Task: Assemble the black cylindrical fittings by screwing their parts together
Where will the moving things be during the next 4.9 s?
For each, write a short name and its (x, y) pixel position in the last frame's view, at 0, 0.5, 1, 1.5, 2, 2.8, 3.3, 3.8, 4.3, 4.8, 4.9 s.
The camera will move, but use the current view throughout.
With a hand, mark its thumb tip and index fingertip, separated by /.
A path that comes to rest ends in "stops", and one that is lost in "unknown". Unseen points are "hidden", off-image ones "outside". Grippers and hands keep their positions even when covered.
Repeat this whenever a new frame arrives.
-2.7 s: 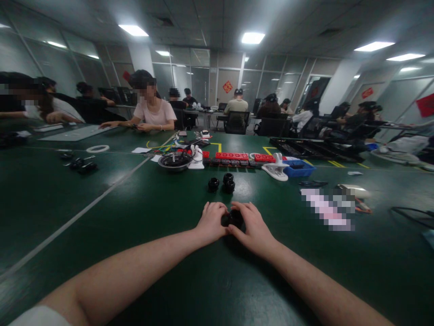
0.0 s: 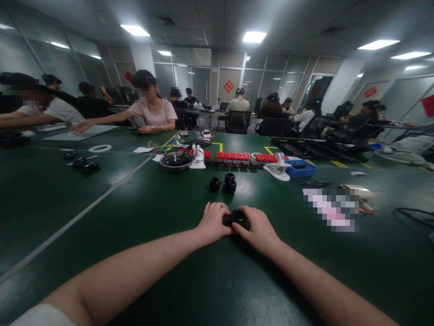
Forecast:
right hand: (236, 223)/(236, 212) (239, 225)/(237, 210) (236, 226)/(236, 210) (234, 224)/(238, 203) (235, 223)/(237, 203) (229, 226)/(228, 203) (226, 232)/(224, 206) (231, 232)/(226, 218) (239, 224)/(236, 207) (238, 221)/(239, 203) (234, 225)/(237, 205)

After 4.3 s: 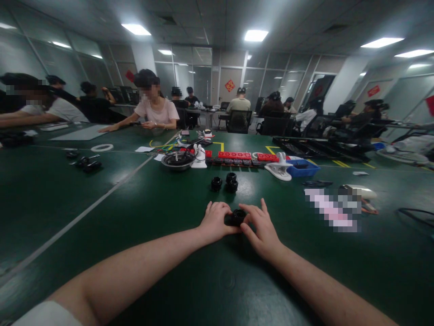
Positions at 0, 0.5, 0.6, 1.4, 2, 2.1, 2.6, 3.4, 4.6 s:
right hand: (241, 224)/(238, 206) (240, 220)/(240, 203) (236, 224)/(238, 204) (238, 224)/(239, 202) (238, 221)/(240, 205) (239, 220)/(241, 206) (237, 221)/(240, 212) (238, 221)/(237, 208) (225, 229)/(224, 206)

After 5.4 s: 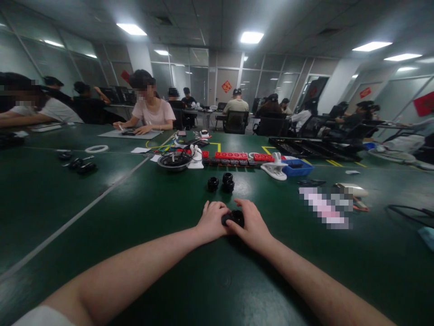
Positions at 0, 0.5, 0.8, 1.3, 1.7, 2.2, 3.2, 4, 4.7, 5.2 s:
right hand: (230, 221)/(233, 202) (234, 221)/(235, 202) (231, 220)/(232, 203) (227, 229)/(223, 210) (231, 231)/(228, 220) (241, 218)/(239, 214) (233, 220)/(237, 204) (232, 222)/(233, 210) stops

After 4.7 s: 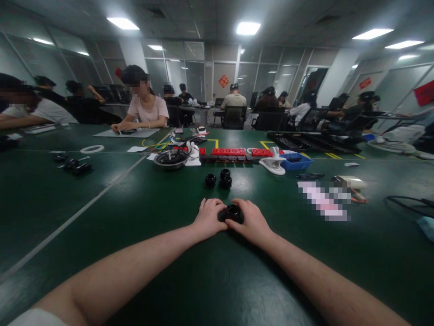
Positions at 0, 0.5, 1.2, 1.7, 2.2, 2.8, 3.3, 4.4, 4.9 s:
black threaded fitting body: (222, 215) (223, 215) (229, 215) (229, 215) (229, 215) (229, 215) (215, 210) (139, 194) (137, 193)
black domed cap nut: (234, 213) (233, 211) (249, 194) (257, 198) (249, 216) stops
left hand: (229, 225)/(228, 212) (232, 225)/(228, 212) (236, 226)/(229, 211) (235, 226)/(229, 211) (235, 226)/(229, 211) (235, 225)/(228, 211) (221, 216)/(213, 205) (148, 195)/(134, 194) (147, 194)/(132, 194)
right hand: (229, 221)/(231, 203) (228, 220)/(230, 206) (244, 201)/(248, 186) (251, 202)/(256, 186) (249, 223)/(244, 205) stops

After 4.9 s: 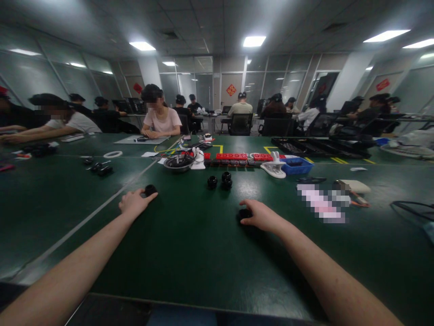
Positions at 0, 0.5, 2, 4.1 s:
black threaded fitting body: (149, 191) (139, 189) (136, 185) (136, 185)
left hand: (157, 192)/(145, 192) (147, 189)/(133, 190) (181, 196)/(174, 181) (161, 196)/(160, 188)
right hand: (243, 222)/(240, 204) (243, 222)/(240, 204) (243, 222)/(240, 204) (253, 201)/(254, 200)

